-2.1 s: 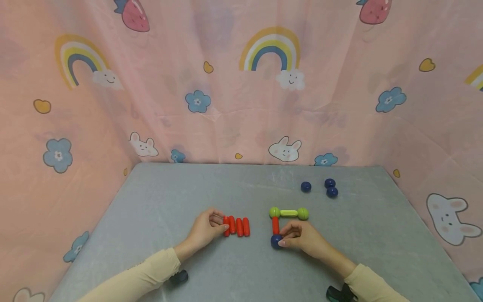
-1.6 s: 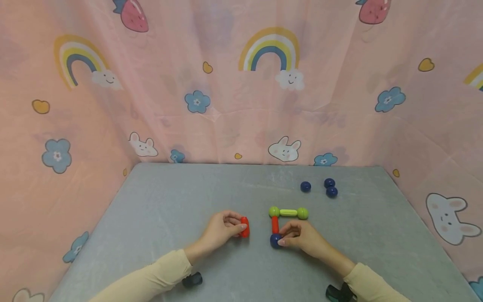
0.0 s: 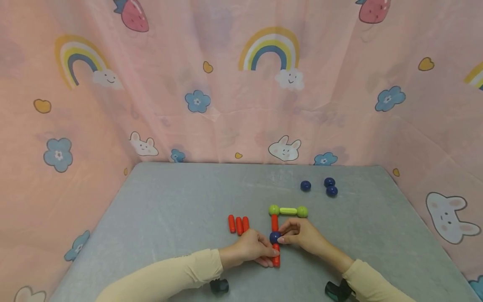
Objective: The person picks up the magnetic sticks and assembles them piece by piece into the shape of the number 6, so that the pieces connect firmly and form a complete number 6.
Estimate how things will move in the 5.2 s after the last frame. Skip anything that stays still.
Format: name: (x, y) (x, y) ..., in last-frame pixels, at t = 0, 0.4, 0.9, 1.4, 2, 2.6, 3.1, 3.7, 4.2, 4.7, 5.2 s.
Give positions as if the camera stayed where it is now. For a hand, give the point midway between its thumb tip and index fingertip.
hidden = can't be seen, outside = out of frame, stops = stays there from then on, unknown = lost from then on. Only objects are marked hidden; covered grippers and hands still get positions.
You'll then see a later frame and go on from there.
magnetic stick and ball assembly: (275, 223) (275, 222) (275, 222) (274, 222) (273, 219) (269, 210) stops
red magnetic stick: (276, 256) (277, 255) (277, 255) (277, 255) (275, 250) (271, 240) stops
dark blue magnetic ball: (306, 185) (306, 185) (306, 185) (306, 185) (306, 185) (306, 185) (306, 185) (303, 186) (303, 185) (287, 218) (273, 252)
left hand: (284, 254) (284, 253) (284, 252) (284, 252) (282, 248) (278, 237) stops
right hand: (285, 234) (285, 234) (289, 224) (305, 203) (304, 204) (300, 196) (302, 191) (309, 183) (310, 183) (295, 215) (281, 249)

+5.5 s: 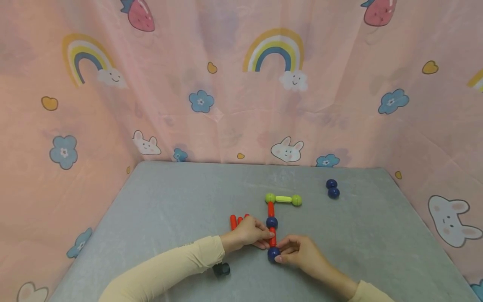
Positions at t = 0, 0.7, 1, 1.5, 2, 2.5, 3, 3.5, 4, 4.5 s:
left hand: (280, 236) (280, 237) (280, 236) (277, 239) (277, 247) (277, 251) stops
right hand: (281, 252) (282, 251) (282, 250) (282, 251) (282, 250) (287, 228) (271, 210) (256, 216) (253, 219) (255, 220)

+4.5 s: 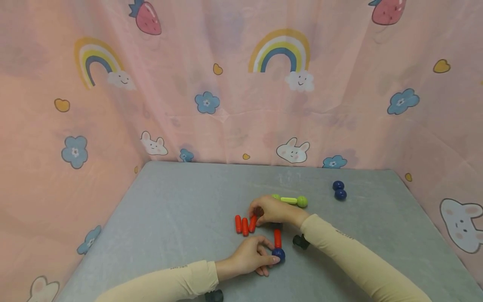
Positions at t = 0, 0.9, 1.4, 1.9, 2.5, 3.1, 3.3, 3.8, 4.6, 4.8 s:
red magnetic stick: (253, 224) (254, 224) (257, 217) (280, 217) (294, 223) (293, 225) stops
right hand: (260, 221) (262, 222) (265, 216) (288, 216) (302, 224) (301, 225) (300, 224) (300, 225) (274, 209) (263, 211)

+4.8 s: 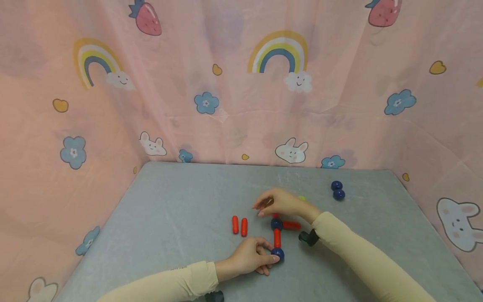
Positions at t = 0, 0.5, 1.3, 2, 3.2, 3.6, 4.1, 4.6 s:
red magnetic stick: (244, 227) (244, 227) (244, 225) (244, 225) (245, 216) (257, 213) (284, 228) (296, 249)
right hand: (263, 211) (251, 220) (252, 223) (252, 222) (255, 214) (267, 211) (294, 228) (305, 248)

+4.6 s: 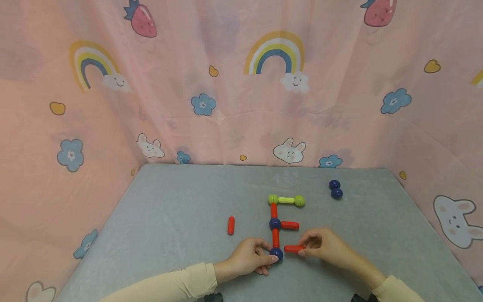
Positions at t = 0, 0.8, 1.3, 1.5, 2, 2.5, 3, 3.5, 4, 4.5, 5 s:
left hand: (282, 254) (283, 255) (282, 255) (283, 255) (282, 250) (282, 222) (291, 220) (293, 223) stops
right hand: (303, 248) (302, 252) (303, 255) (303, 255) (304, 256) (324, 220) (345, 190) (343, 189) (341, 190) stops

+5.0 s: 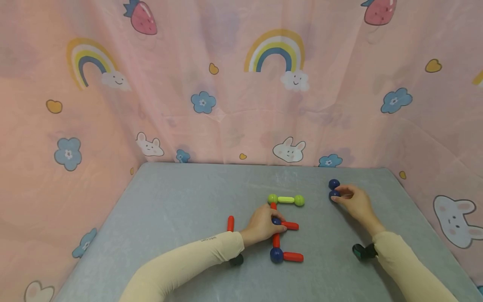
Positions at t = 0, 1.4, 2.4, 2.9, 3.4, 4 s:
dark blue magnetic ball: (334, 196) (308, 220) (305, 223) stops
right hand: (339, 192) (314, 217) (310, 221) stops

